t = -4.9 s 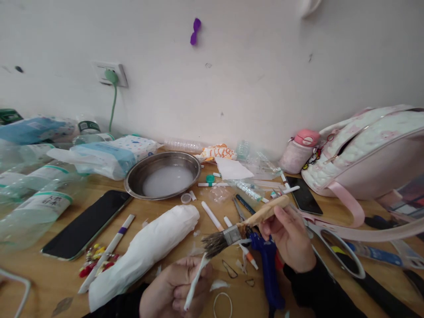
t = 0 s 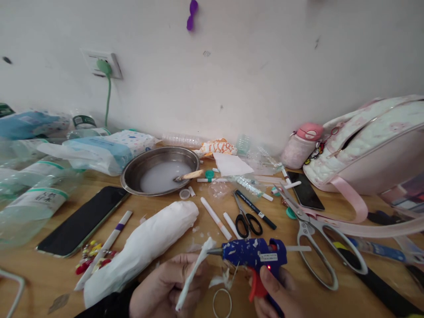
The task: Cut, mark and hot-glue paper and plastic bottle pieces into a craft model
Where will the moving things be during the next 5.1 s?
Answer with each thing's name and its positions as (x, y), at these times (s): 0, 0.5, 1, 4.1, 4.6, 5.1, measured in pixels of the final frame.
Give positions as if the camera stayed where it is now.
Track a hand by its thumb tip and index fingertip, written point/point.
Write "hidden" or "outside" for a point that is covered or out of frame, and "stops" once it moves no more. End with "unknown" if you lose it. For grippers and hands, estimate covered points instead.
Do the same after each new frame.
small white paper-covered piece: (194, 272) (218, 300) (221, 290) (215, 263) (219, 272) (224, 281)
blue hot glue gun: (262, 260) (259, 254) (265, 254) (282, 255) hidden hidden
left hand: (207, 275)/(191, 278) outside (218, 278)/(222, 306) (183, 288)/(205, 270) unknown
right hand: (265, 262)/(256, 282) (241, 282)/(238, 268) (246, 276)/(247, 262) (263, 263)/(262, 270) unknown

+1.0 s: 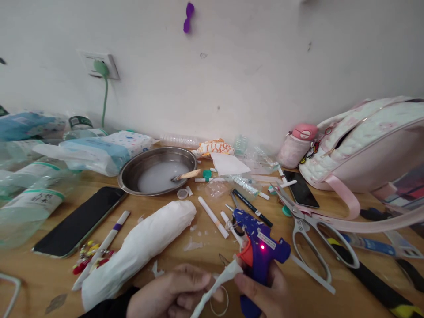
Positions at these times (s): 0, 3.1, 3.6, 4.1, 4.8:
small white paper-covered piece: (217, 284) (211, 259) (215, 268) (220, 276) (224, 273)
blue hot glue gun: (260, 249) (276, 250) hidden hidden (268, 253)
left hand: (214, 273)/(218, 300) (180, 283)/(201, 266) unknown
right hand: (242, 270)/(243, 258) (258, 258)/(258, 265) unknown

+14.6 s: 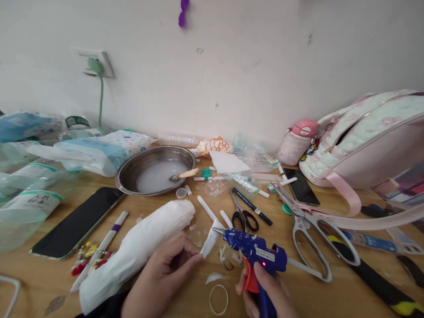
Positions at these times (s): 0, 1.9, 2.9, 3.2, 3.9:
small white paper-covered piece: (210, 240) (206, 233) (203, 235) (202, 230) (222, 284)
blue hot glue gun: (260, 258) (264, 260) (252, 264) (260, 262) (280, 256)
left hand: (203, 255)/(195, 267) (199, 246)/(192, 258) (196, 242)/(193, 253) (195, 241)/(193, 249) (189, 285)/(200, 294)
right hand: (253, 258)/(242, 274) (259, 263)/(245, 274) (248, 266)/(235, 282) (257, 266)/(245, 280) (276, 243)/(267, 250)

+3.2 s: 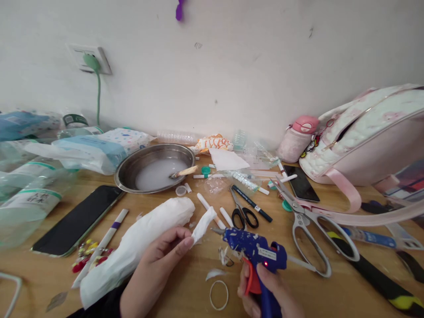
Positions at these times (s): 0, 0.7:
small white paper-covered piece: (202, 227) (222, 280)
blue hot glue gun: (260, 258) (280, 252)
left hand: (195, 238)/(193, 246) (188, 281)/(200, 290)
right hand: (256, 262)/(245, 276) (276, 240)/(267, 247)

